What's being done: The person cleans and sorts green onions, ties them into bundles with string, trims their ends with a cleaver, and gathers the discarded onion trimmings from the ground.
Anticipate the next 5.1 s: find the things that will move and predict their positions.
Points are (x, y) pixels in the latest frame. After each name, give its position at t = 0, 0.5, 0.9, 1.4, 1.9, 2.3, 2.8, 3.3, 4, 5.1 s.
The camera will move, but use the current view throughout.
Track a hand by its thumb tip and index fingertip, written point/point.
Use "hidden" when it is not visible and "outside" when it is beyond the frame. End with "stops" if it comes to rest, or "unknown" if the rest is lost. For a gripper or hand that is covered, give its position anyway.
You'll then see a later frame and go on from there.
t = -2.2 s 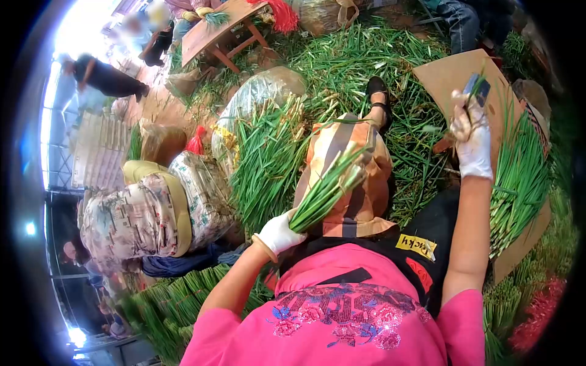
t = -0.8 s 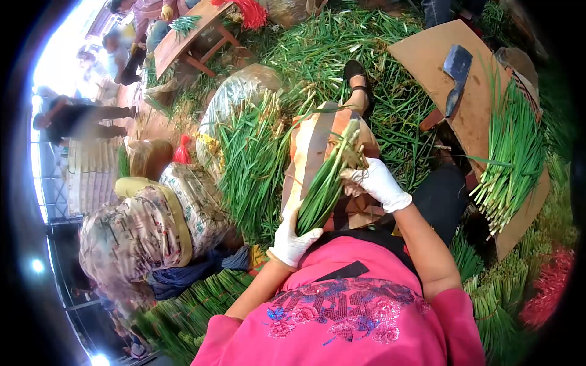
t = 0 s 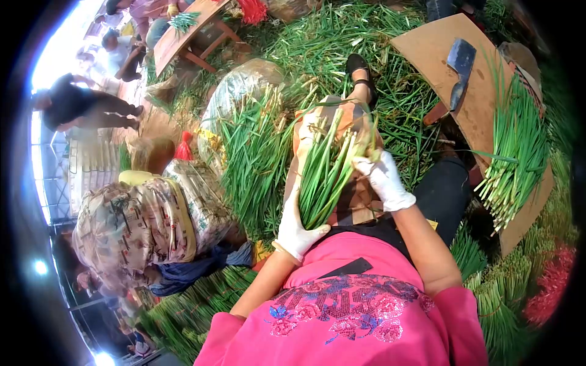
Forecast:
bunch of green onions: (324, 176) (326, 165) (324, 170) (322, 165) (329, 158) (303, 165) (269, 175) (269, 176) (282, 186) (285, 195)
handful of withered onion peelings: (368, 146) (401, 85) (341, 132) (362, 131) (385, 125) (485, 56) outside outside (345, 50) hidden
left hand: (331, 227)/(296, 184) (324, 219)/(299, 181) (317, 219)/(302, 189) (314, 203)/(299, 172) (310, 190)/(305, 166) (292, 206)/(287, 188) (284, 234)/(288, 220) (283, 233)/(286, 221) (282, 235)/(293, 223) (285, 247)/(298, 222)
right hand: (354, 162)/(352, 155) (395, 111)/(395, 94) (343, 154)/(350, 152) (350, 155)/(347, 162) (370, 152)/(369, 151) (491, 30)/(477, 34) outside outside (340, 60)/(344, 48) (454, 62)/(454, 48)

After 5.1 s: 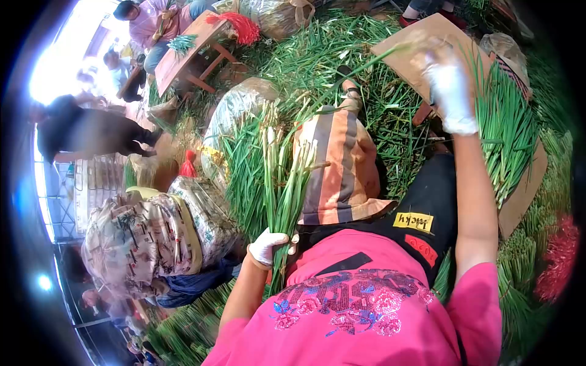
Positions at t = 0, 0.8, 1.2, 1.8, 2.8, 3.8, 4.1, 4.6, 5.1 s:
bunch of green onions: (285, 192) (295, 181) (289, 184) (288, 184) (316, 187) (285, 197) (282, 171) (321, 183) (311, 172)
left hand: (287, 238)/(299, 218) (302, 221)/(309, 210) (294, 214)/(301, 205) (297, 217)/(301, 205) (318, 237)/(327, 212) (289, 238)/(293, 223) (294, 215)/(286, 191) (321, 227)/(329, 197) (318, 213)/(313, 189)
right hand: (417, 56)/(416, 45) (330, 152)/(333, 126) (333, 158)/(330, 163) (381, 110)/(375, 120) (327, 183)/(325, 174) (492, 8)/outside (335, 172)/(327, 157) (325, 161)/(322, 141) (318, 166)/(320, 148)

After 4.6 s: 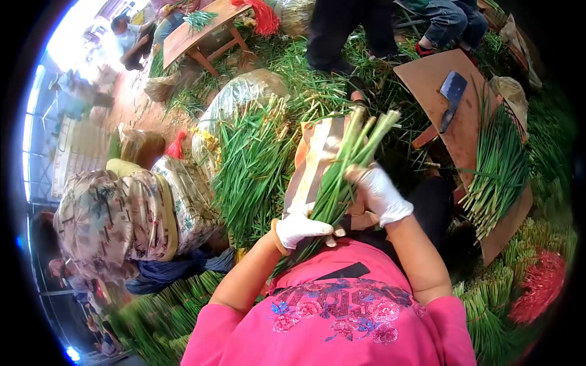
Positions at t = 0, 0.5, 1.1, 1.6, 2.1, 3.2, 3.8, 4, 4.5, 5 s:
bunch of green onions: (337, 188) (326, 175) (315, 175) (294, 177) (315, 164) (318, 217) (324, 219) (307, 196) (284, 198) (306, 189)
left hand: (332, 232)/(339, 203) (324, 218)/(321, 193) (317, 211)/(318, 188) (302, 206)/(296, 186) (316, 208)/(306, 178) (287, 225)/(303, 203) (298, 227)/(310, 204) (294, 241)/(311, 221) (289, 238)/(294, 218) (305, 232)/(306, 210)
right hand: (346, 167)/(342, 146) (338, 170)/(344, 153) (338, 183)/(343, 176) (383, 167)/(372, 161) (313, 189)/(315, 192) (357, 196)/(357, 197) (350, 203)/(344, 205) (379, 171)/(366, 176) (393, 133)/(391, 133) (344, 157)/(347, 165)

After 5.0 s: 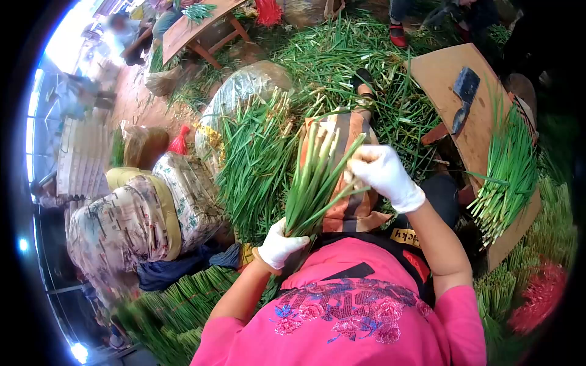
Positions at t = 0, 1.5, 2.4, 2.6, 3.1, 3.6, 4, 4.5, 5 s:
bunch of green onions: (309, 197) (265, 179) (319, 208) (321, 208) (317, 196) (313, 191) (329, 197) (376, 167) (389, 164)
left hand: (309, 241)/(310, 216) (270, 231)/(286, 203) (311, 235)/(328, 217) (304, 224)/(319, 205) (317, 190)/(326, 163) (294, 155)/(312, 150) (279, 165)/(284, 147) (297, 167)/(303, 139) (281, 140)/(285, 130)
right hand: (351, 165)/(354, 173) (330, 140)/(341, 109) (369, 146)/(367, 147) (366, 149)/(360, 150) (341, 148)/(337, 157) (341, 131)/(334, 133) (381, 94)/(382, 101) (345, 79)/(342, 81) (405, 76)/(405, 78)

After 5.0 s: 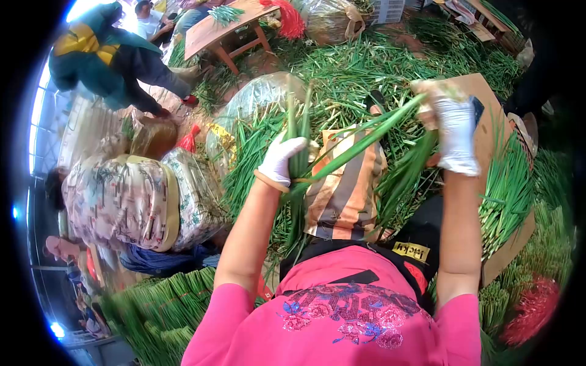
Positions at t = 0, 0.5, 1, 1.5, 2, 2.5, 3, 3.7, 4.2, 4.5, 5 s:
bunch of green onions: (403, 165) (425, 153) (419, 137) (390, 143) (409, 139) (387, 144) (398, 124) (410, 105) (449, 75) (503, 58) hidden
left hand: (303, 136)/(306, 130) (304, 113)/(313, 104) (338, 154)/(342, 139) (332, 135)/(340, 132) (309, 113)/(332, 126) (336, 111)/(344, 115) (334, 117)/(336, 123) (388, 33)/(394, 32) (358, 148)/(364, 135) (315, 167)/(314, 170) (291, 162)/(295, 168)
right hand: (422, 85)/(421, 87) (416, 63)/(419, 69) (480, 30)/(470, 33) (390, 44)/(383, 47) (382, 49)/(380, 53) (369, 64)/(367, 69) (403, 23)/(392, 30) outside/(386, 4) unknown

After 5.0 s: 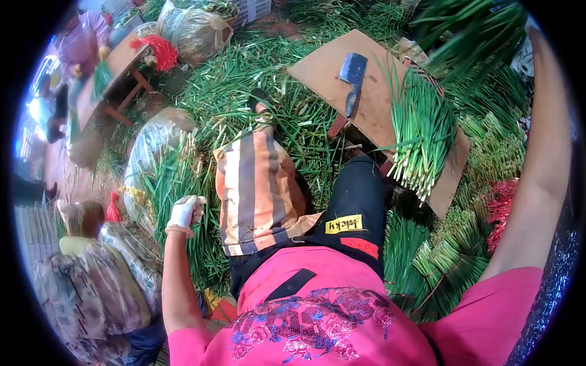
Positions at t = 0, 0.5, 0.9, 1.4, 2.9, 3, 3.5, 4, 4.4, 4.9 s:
bunch of green onions: (476, 32) (500, 83) (509, 104) (424, 133) (418, 131) stops
left hand: (195, 196)/(201, 200) (400, 136)/(408, 123) (416, 137)/(417, 133) (403, 151)/(403, 147) (201, 238)/(202, 231) (197, 253)/(195, 240) (195, 246)/(195, 233) (210, 226)/(209, 211) (195, 228)/(197, 217) (242, 204)/(249, 190)

